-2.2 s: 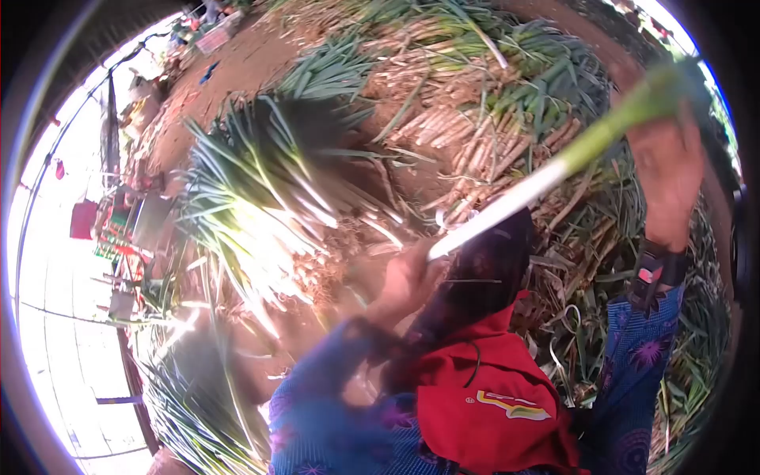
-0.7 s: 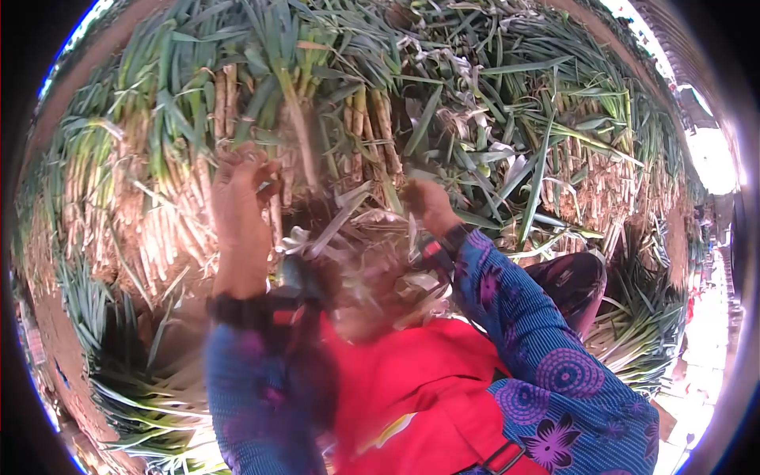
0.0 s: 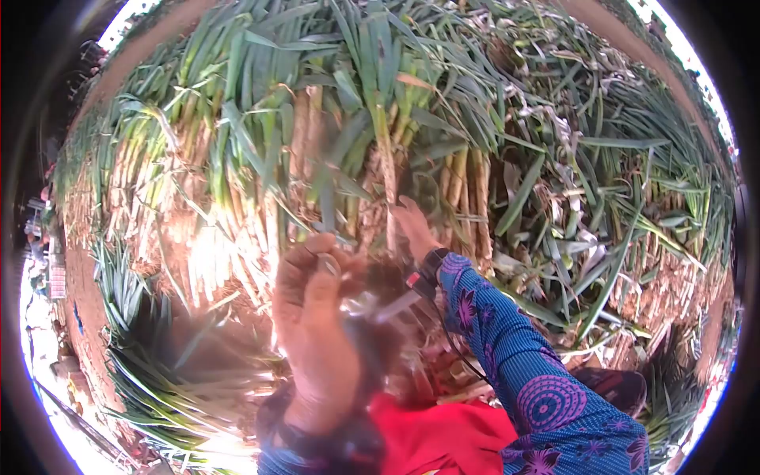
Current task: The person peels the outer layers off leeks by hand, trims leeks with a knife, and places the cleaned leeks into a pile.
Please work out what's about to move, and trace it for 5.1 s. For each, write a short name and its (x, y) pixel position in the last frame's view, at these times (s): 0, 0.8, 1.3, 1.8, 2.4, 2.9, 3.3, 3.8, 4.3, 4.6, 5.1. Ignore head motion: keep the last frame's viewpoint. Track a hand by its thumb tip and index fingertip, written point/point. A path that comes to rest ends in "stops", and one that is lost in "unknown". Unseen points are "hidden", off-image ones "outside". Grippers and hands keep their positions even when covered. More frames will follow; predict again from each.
long leek with fanned green leaves: (382, 137) outside hidden hidden hidden hidden hidden hidden hidden hidden hidden
long green outer leek leaf: hidden hidden hidden hidden (502, 367) (481, 378) (481, 378) hidden hidden hidden hidden
left hand: (324, 263)/(329, 243) (380, 261)/(381, 249) (520, 324)/(500, 297) (523, 368)/(516, 345) (485, 319)/(473, 302) (528, 289)/(525, 283) (546, 357)/(532, 325) (538, 373)/(529, 347) (543, 396)/(540, 360) (545, 428)/(555, 386) (556, 469)/(569, 424)
right hand: (391, 207)/(400, 198) (471, 308)/(457, 307) (534, 433)/(523, 412) (549, 360)/(530, 364) (577, 404)/(564, 389) (540, 421)/(531, 402) (546, 392)/(531, 362) (518, 370)/(509, 356) (531, 394)/(509, 370) (510, 386)/(506, 372) (496, 417)/(480, 412)

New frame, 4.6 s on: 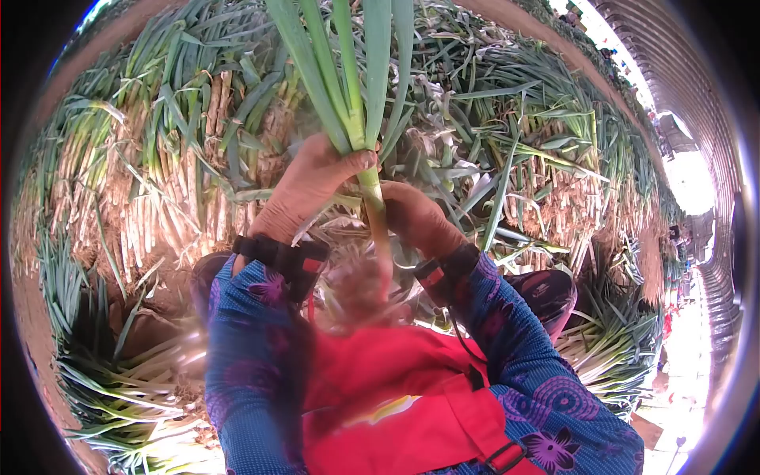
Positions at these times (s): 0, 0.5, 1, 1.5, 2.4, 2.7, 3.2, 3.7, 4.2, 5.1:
long leek with fanned green leaves: (368, 178) (383, 189) (324, 150) (312, 168) (316, 176) (276, 159) (238, 172) (278, 170) (281, 173) (293, 179)
pale green strip of leek skin: hidden hidden hidden hidden (337, 224) (392, 187) (494, 217) hidden hidden hidden
left hand: (374, 157)/(376, 141) (388, 159)/(400, 159) (292, 76)/(332, 92) (283, 115)/(301, 121) (297, 120)/(301, 126) (236, 105)/(243, 110) (180, 122)/(195, 128) (230, 110)/(243, 115) (238, 110)/(255, 118) (233, 98)/(270, 107)
right hand: (379, 215)/(366, 197) (365, 224)/(353, 228) (395, 284)/(398, 285) (343, 209)/(335, 197) (340, 234)/(347, 223) (396, 193)/(394, 188) (509, 209)/(501, 208) (354, 248)/(349, 235) (358, 255)/(345, 246) (377, 245)/(368, 244)

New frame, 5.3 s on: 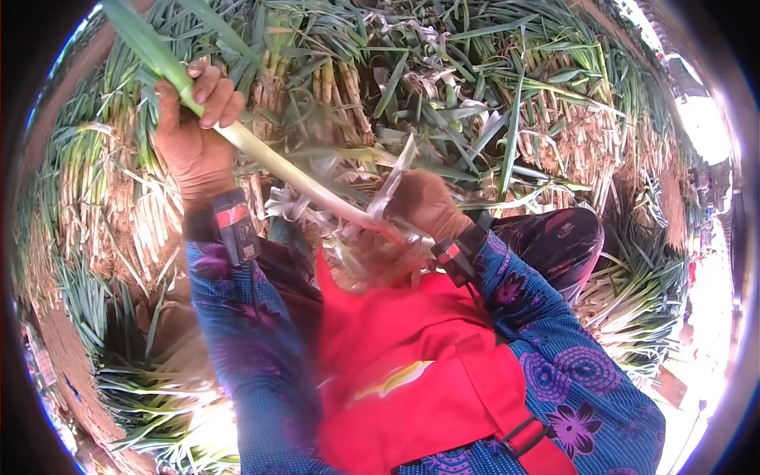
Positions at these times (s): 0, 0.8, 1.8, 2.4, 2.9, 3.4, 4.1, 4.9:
long leek with fanned green leaves: (246, 141) (244, 144) (239, 155) (247, 156) (248, 156) (242, 154) (337, 99) (404, 114)
thin whitish leek skin: (392, 180) hidden hidden hidden (484, 200) (549, 195) hidden hidden
left hand: (152, 86)/(193, 73) (154, 97)/(180, 91) (149, 127)/(164, 127) (144, 138)/(159, 136) (149, 151)/(160, 150) (165, 136)/(180, 137) (338, 89)/(365, 102) (373, 85)/(386, 84)
right hand: (404, 172)/(392, 172) (390, 194)/(382, 180) (414, 204)/(413, 201) (435, 193)/(415, 196) (505, 176)/(479, 181) (570, 170)/(565, 155) (440, 208)/(423, 212) (471, 185)/(447, 181)

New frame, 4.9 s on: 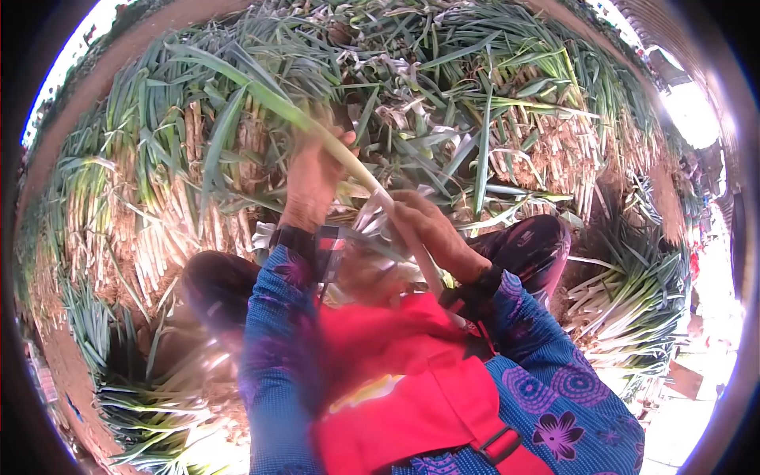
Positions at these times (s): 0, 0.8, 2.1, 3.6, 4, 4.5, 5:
long leek with fanned green leaves: (338, 150) (324, 167) (335, 162) (138, 420) (154, 420) hidden hidden
left hand: (313, 128)/(326, 125) (300, 148)/(301, 150) (249, 151)/(278, 139) unknown
right hand: (399, 203)/(383, 203) (400, 194)/(398, 188) (435, 264)/(421, 259) (157, 450)/(157, 437) (208, 256)/(202, 250) (556, 320)/(553, 318) (498, 382)/(495, 382)

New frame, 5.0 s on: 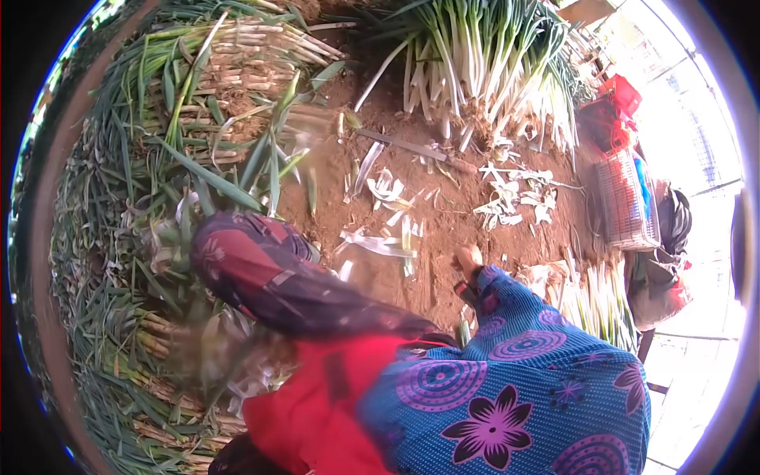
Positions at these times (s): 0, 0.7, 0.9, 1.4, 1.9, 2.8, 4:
long-bladed knife: (422, 151) (422, 151) (419, 147) (418, 148) (413, 148) hidden (109, 326)
left hand: (194, 472)/(188, 471) (190, 448)/(187, 450) (191, 450)/(189, 453) (199, 464)/(198, 467) outside outside (157, 464)/(154, 461)
right hand: (455, 251)/(454, 254) (459, 172)/(459, 170) (456, 168)/(456, 164) (457, 169)/(461, 159) (448, 165)/(450, 160) (400, 198)/(404, 195) (132, 349)/(146, 349)

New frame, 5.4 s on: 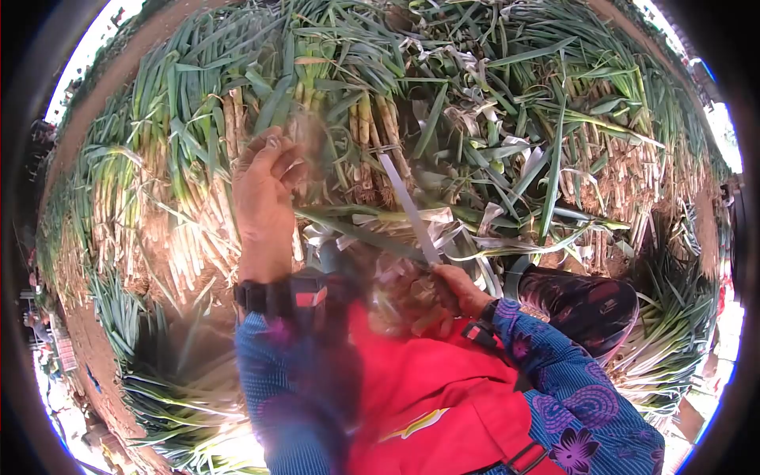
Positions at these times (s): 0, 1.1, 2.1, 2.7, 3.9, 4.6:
long-bladed knife: (417, 223) (513, 187) (369, 64) (356, 62) (376, 69) (371, 83)
left hand: (272, 141)/(276, 129) (299, 146)/(305, 137) (381, 135)/(386, 136) (375, 132)/(381, 131) (336, 102)/(336, 97) (337, 100)/(338, 94)
right hand: (435, 263)/(431, 273) (515, 152)/(488, 171) (377, 83)/(383, 93) (360, 78)/(357, 90) (388, 91)/(387, 105) (384, 116)/(382, 126)

